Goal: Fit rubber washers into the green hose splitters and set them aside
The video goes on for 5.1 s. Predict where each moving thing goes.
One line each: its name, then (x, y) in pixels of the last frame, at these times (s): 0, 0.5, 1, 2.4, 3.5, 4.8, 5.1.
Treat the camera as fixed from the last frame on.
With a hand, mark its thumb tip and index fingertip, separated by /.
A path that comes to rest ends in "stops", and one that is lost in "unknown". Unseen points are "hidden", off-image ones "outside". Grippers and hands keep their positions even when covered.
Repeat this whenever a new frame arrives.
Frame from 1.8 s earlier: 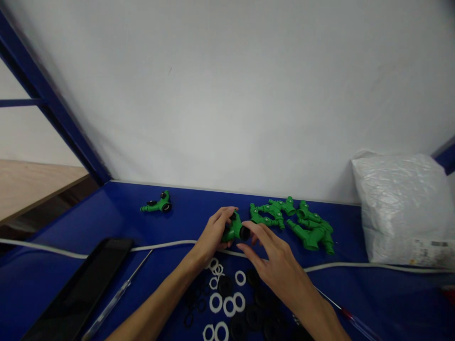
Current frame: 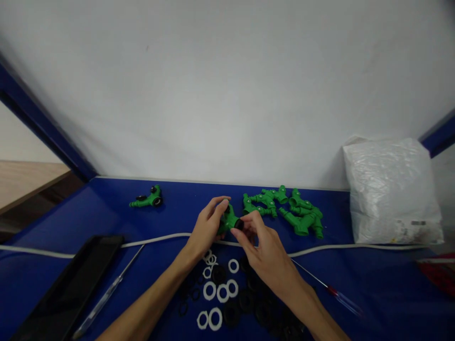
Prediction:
green Y-shaped hose splitter: (230, 220) (228, 221) (230, 217) (229, 218) (216, 210) (223, 215) (224, 217)
small white rubber washer: hidden hidden hidden hidden (214, 261) (246, 222) (244, 223)
left hand: (228, 200)/(232, 201) (226, 200)/(233, 203) (226, 200)/(227, 195) (225, 202)/(227, 193) (210, 192)/(220, 193) (219, 195)/(229, 199) (220, 196)/(231, 201)
right hand: (234, 231)/(239, 229) (234, 233)/(231, 223) (235, 226)/(242, 226) (235, 227)/(244, 227) (221, 263)/(212, 268) (250, 218)/(243, 222) (244, 221)/(244, 225)

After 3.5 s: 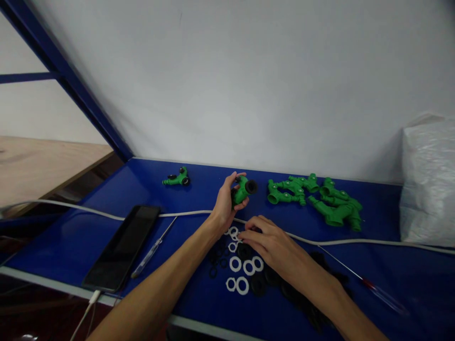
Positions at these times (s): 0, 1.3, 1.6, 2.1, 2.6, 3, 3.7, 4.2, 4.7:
green Y-shaped hose splitter: (243, 190) (250, 196) (251, 197) (253, 198) (256, 201) (257, 203) (257, 206) stops
small white rubber washer: (240, 237) (278, 202) (275, 203) (274, 202) (270, 206) (268, 208) (267, 212) stops
left hand: (238, 172)/(247, 175) (247, 176)/(255, 181) (249, 176)/(258, 183) (252, 178)/(260, 184) (254, 180)/(261, 184) (257, 183)/(264, 186) stops
right hand: (247, 239)/(238, 242) (284, 198)/(274, 202) (277, 200)/(275, 206) (277, 201)/(273, 204) (271, 203)/(273, 211) (268, 204)/(276, 207) (265, 212)/(270, 210) stops

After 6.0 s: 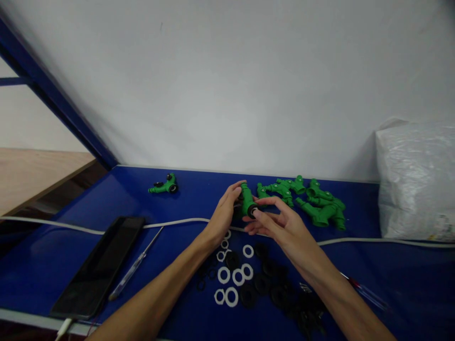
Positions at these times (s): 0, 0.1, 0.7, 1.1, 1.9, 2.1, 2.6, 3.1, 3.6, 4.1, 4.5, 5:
green Y-shaped hose splitter: (247, 201) (246, 198) (250, 199) (249, 200) (251, 199) (257, 198) (255, 201) (256, 202) (255, 204) (249, 204) stops
small white rubber washer: (254, 211) (250, 212) hidden hidden (260, 208) (264, 204) (262, 206) (261, 208) (258, 209) (255, 209) hidden hidden
left hand: (240, 187)/(247, 183) (240, 188)/(246, 181) (255, 195)/(252, 193) (255, 196)/(252, 196) (254, 195)/(249, 193) (252, 192)/(251, 196) (255, 195)/(250, 197) (255, 197)/(250, 198) (253, 194)/(247, 204) (253, 192)/(259, 194) (255, 193)/(258, 191) (256, 194)/(260, 191)
right hand: (253, 210)/(255, 207) (254, 209)/(255, 203) (257, 208)/(258, 203) (256, 209)/(261, 208) (258, 206)/(259, 199) (261, 204)/(259, 195) (259, 207)/(257, 198) (260, 208)/(257, 199) (260, 207)/(256, 197) (255, 212)/(252, 201) (255, 212)/(258, 207) (255, 213)/(262, 214)

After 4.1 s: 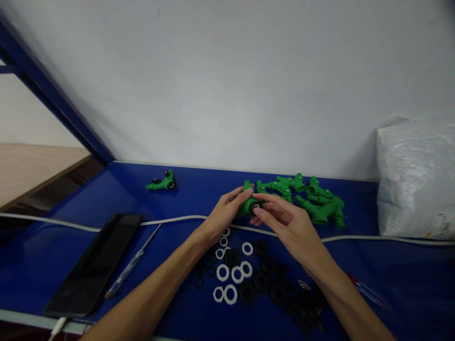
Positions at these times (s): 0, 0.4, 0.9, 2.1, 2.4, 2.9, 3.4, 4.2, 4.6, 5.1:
green Y-shaped hose splitter: (249, 201) (249, 201) (250, 201) (250, 201) (250, 201) (247, 197) (252, 191) (257, 198) stops
left hand: (254, 189)/(259, 192) (255, 190)/(258, 188) (256, 191)/(260, 188) (254, 191)/(259, 187) (256, 192)/(261, 188) (249, 185)/(255, 188) (253, 191)/(250, 182) (255, 194)/(251, 196) stops
right hand: (255, 210)/(252, 198) (255, 209)/(258, 204) (255, 210)/(262, 211) (256, 210)/(262, 212) (256, 210)/(263, 213) (252, 210)/(253, 198) (259, 203)/(259, 192) (257, 205)/(260, 195) (258, 205)/(266, 199) (261, 203)/(267, 203)

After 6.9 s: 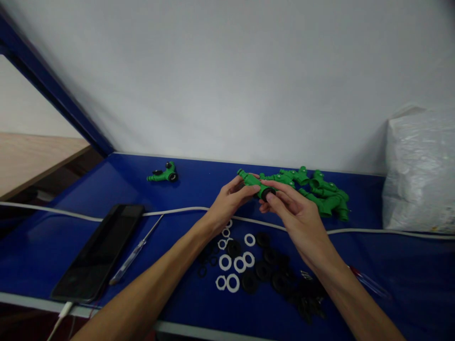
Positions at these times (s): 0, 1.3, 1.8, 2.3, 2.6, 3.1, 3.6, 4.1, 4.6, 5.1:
left hand: (260, 187)/(260, 179) (253, 177)/(254, 185) (257, 184)/(257, 180) (263, 192)/(266, 177) (263, 193)/(264, 178) (262, 194)/(266, 177) (256, 189)/(260, 171) (257, 187)/(265, 180) (260, 192)/(257, 175) (245, 179)/(252, 183)
right hand: (265, 194)/(261, 183) (265, 194)/(262, 183) (271, 190)/(272, 177) (270, 194)/(268, 181) (269, 194)/(266, 182) (268, 194)/(266, 185) (265, 200)/(263, 184) (264, 199)/(263, 184) (270, 192)/(266, 178) (272, 190)/(269, 178)

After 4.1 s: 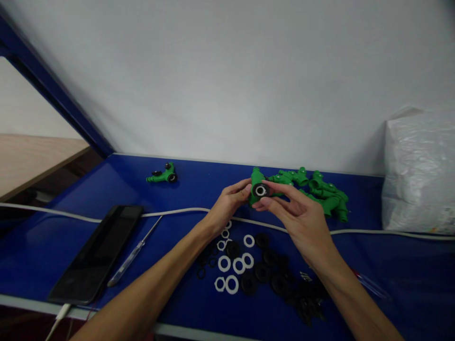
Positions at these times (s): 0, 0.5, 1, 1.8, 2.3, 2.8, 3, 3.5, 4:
green Y-shaped hose splitter: (257, 187) (258, 184) (259, 185) (254, 185) (255, 186) (254, 185) (255, 184) (258, 182) (245, 189)
left hand: (256, 188)/(264, 180) (259, 192)/(256, 176) (244, 179)/(251, 183) (261, 193)/(260, 180) (259, 194)/(261, 180) (259, 194)/(260, 180) (259, 193)/(260, 179) (263, 190)/(262, 178) (239, 169)/(255, 184)
right hand: (263, 200)/(262, 185) (269, 193)/(265, 179) (270, 191)/(268, 178) (265, 194)/(259, 184) (266, 194)/(263, 183) (267, 193)/(262, 180) (267, 192)/(262, 180) (273, 187)/(265, 184) (260, 198)/(255, 185)

